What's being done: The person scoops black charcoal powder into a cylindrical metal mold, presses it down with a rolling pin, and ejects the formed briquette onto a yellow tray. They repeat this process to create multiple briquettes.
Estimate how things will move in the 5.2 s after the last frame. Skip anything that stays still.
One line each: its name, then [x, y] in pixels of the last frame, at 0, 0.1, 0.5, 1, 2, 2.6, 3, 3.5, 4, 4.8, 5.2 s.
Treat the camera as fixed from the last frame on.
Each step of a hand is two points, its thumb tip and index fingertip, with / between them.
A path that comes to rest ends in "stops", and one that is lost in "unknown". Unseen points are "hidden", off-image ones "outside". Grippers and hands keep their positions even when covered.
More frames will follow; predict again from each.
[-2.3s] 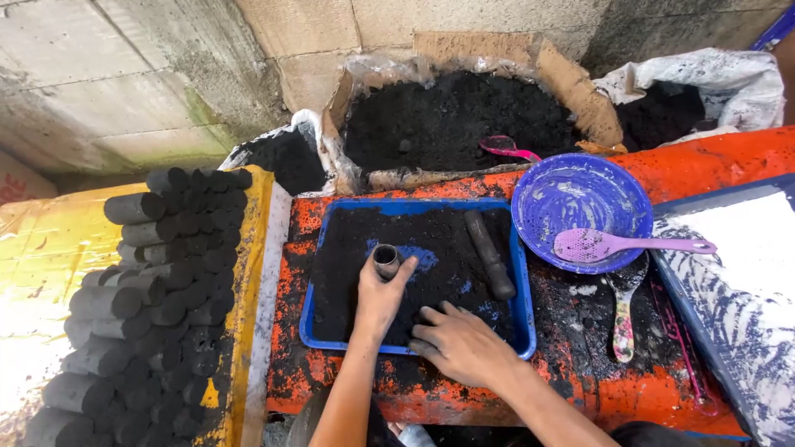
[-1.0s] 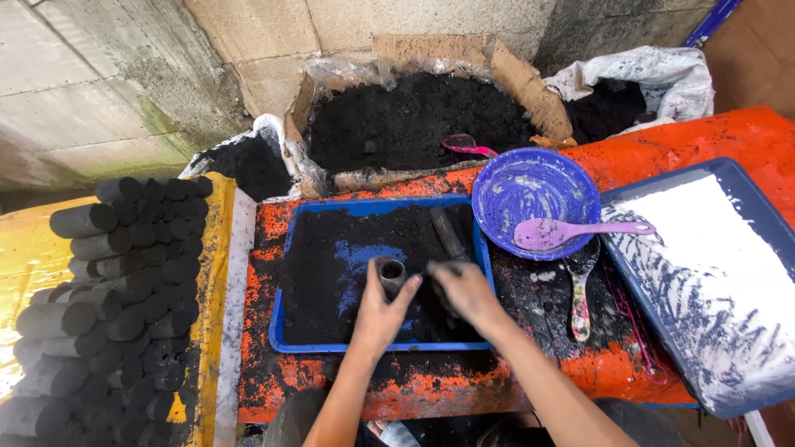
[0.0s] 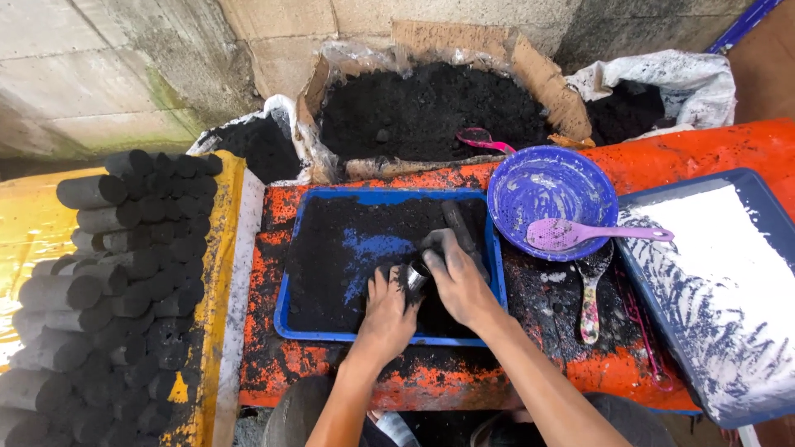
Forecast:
cylindrical metal mold: [415, 277] [406, 274] [390, 282] [377, 285] [387, 288] [414, 298] [415, 294] [421, 290] [420, 283] [406, 306] [406, 296]
left hand: [420, 299]/[399, 262] [416, 289]/[391, 257] [399, 301]/[372, 269] [398, 295]/[377, 267] [404, 299]/[384, 273] [438, 311]/[410, 279] [436, 309]/[407, 276] [437, 306]/[407, 279] [436, 303]/[404, 273] [427, 319]/[403, 290] [421, 309]/[399, 283]
right hand: [426, 254]/[425, 242] [428, 259]/[428, 246] [418, 333]/[426, 319] [402, 303]/[400, 287] [455, 336]/[452, 319] [452, 335]/[460, 336] [445, 327]/[472, 343] [460, 225]/[454, 268] [418, 241]/[410, 234] [430, 268]/[433, 239] [440, 323]/[440, 301]

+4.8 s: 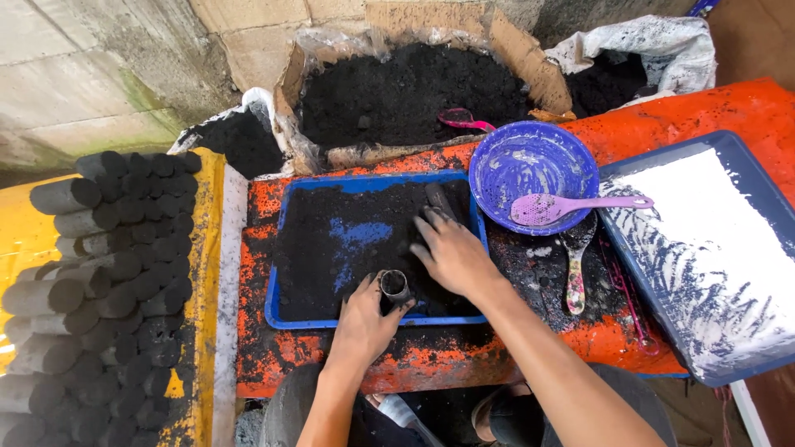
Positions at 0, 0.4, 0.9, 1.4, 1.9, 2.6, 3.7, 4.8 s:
cylindrical metal mold: [394, 289] [392, 279] [391, 280] [394, 278] [397, 272] [370, 268] [389, 265] [410, 277]
black rolling pin: [442, 209] [442, 209] [442, 209] [442, 209] [442, 209] [442, 209] [442, 209] [437, 224]
left hand: [414, 300]/[390, 274] [407, 291]/[386, 267] [409, 291]/[385, 267] [411, 290]/[384, 265] [415, 284]/[391, 267] [387, 279]/[368, 262] [396, 284]/[374, 254] [425, 291]/[412, 269]
right hand: [414, 250]/[416, 222] [428, 304]/[428, 282] [430, 311]/[440, 303] [442, 212]/[432, 237] [383, 240]/[379, 250] [409, 317]/[426, 317] [392, 286]/[389, 256] [434, 259]/[450, 215]

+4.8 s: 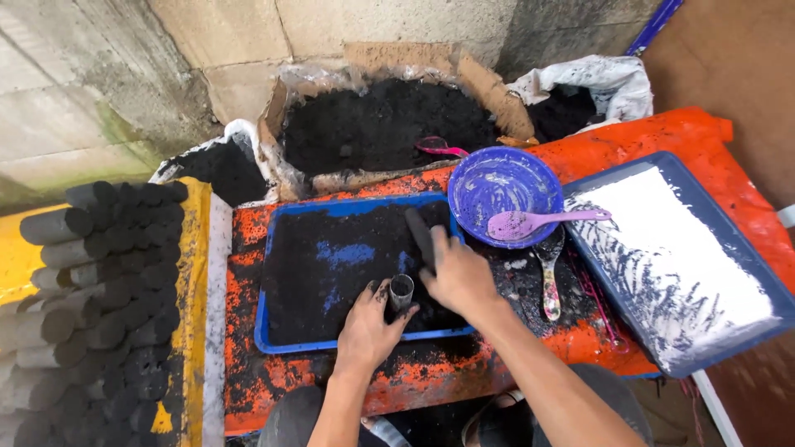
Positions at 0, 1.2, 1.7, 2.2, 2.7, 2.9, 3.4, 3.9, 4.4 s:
cylindrical metal mold: [400, 293] [409, 301] [408, 298] [409, 301] [412, 302] [409, 306] [373, 287] [370, 308] [373, 309]
black rolling pin: [424, 241] [397, 297] [388, 294] [390, 298] [404, 295] [401, 300] [436, 333] [404, 367] [410, 373]
left hand: [415, 305]/[402, 286] [420, 312]/[398, 290] [418, 309]/[401, 294] [420, 314]/[404, 297] [419, 318]/[403, 294] [418, 315]/[397, 286] [344, 286]/[335, 267] [375, 282]/[379, 283] [379, 286]/[380, 284]
right hand: [421, 275]/[434, 233] [417, 308]/[394, 274] [378, 305]/[363, 266] [385, 307]/[381, 277] [390, 277]/[409, 233] [391, 285]/[403, 248] [438, 352]/[488, 301] [394, 386]/[418, 366] [397, 391]/[423, 365]

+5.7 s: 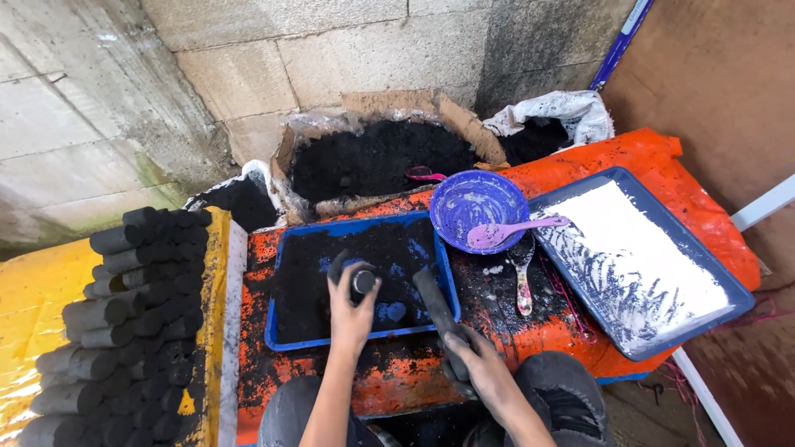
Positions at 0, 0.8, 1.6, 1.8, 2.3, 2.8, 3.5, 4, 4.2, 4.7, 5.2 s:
cylindrical metal mold: [361, 284] [412, 294] [383, 310] [382, 313] [385, 315] [385, 316] [379, 313] [383, 315] stops
black rolling pin: [442, 323] [453, 295] [409, 307] [412, 306] [417, 303] [420, 302] [415, 304] [432, 299] [424, 304] stops
left hand: [377, 282]/[371, 271] [420, 309]/[403, 267] [369, 287]/[386, 294] [366, 293]/[390, 296] [368, 293]/[395, 298] [366, 295]/[400, 303] [359, 294]/[385, 298] [363, 294]/[399, 300] stops
right hand: [448, 335]/[448, 327] [422, 322]/[434, 307] [390, 342]/[406, 312] [387, 334]/[400, 318] [389, 335]/[401, 319] [394, 330]/[399, 316] [383, 341]/[397, 308] [400, 329]/[405, 319] [392, 335]/[401, 320] [391, 336]/[398, 317] [394, 335]/[402, 323]

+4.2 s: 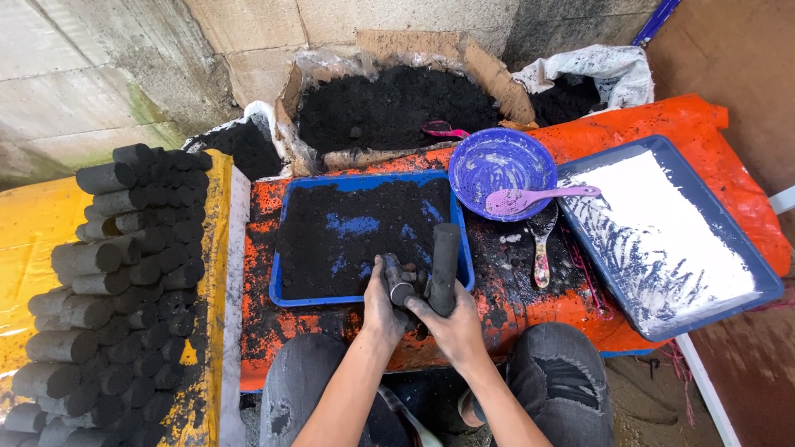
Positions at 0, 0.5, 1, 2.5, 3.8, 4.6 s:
cylindrical metal mold: [396, 279] [397, 277] [400, 279] [401, 285] [371, 247] [369, 258]
black rolling pin: [443, 272] [443, 274] [448, 273] [450, 267] [460, 232] [416, 258]
left hand: [376, 256]/[411, 265] [375, 255]/[410, 264] [380, 256]/[416, 266] [382, 265]/[371, 280] [364, 232]/[329, 248] [348, 240]/[363, 246]
right hand: [408, 302]/[418, 286] [408, 304]/[415, 283] [410, 303]/[418, 290] [409, 295]/[428, 279] [438, 253]/[457, 252] [418, 281]/[422, 278]

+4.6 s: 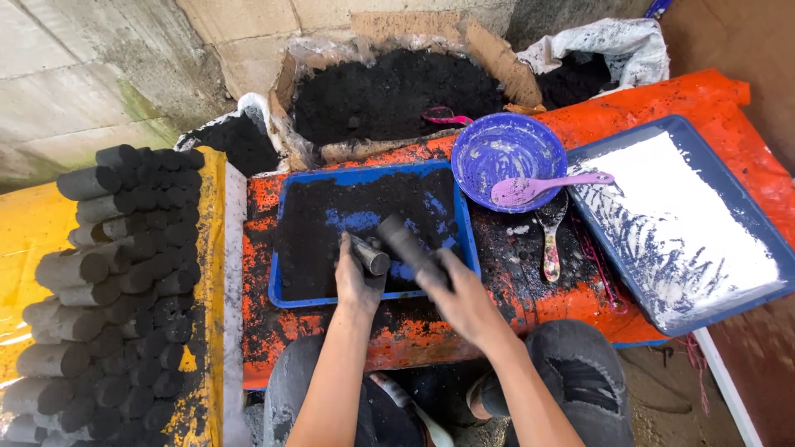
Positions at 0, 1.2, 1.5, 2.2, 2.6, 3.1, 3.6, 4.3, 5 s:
cylindrical metal mold: [366, 253] [369, 245] [372, 245] [386, 248] [389, 247] [405, 251] [434, 221] [435, 225] [427, 239]
black rolling pin: [414, 255] [413, 295] [411, 297] [414, 297] [415, 295] [424, 283] [448, 274] [454, 278] [447, 290]
cylindrical charcoal briquette: hidden hidden hidden hidden hidden [385, 221] [380, 223] [344, 234] outside
left hand: [344, 236]/[360, 241] [359, 219]/[368, 230] [363, 221]/[371, 232] [382, 225]/[390, 230] [383, 225]/[392, 229] [410, 229]/[410, 239] [392, 229]/[365, 206] [357, 252]/[347, 218] outside
right hand: [416, 280]/[421, 275] [418, 309]/[425, 298] [413, 313]/[417, 315] [413, 307]/[426, 305] [406, 297]/[443, 276] [402, 269]/[443, 262] [439, 256]/[449, 257] [441, 250]/[447, 254] [433, 267]/[448, 252]

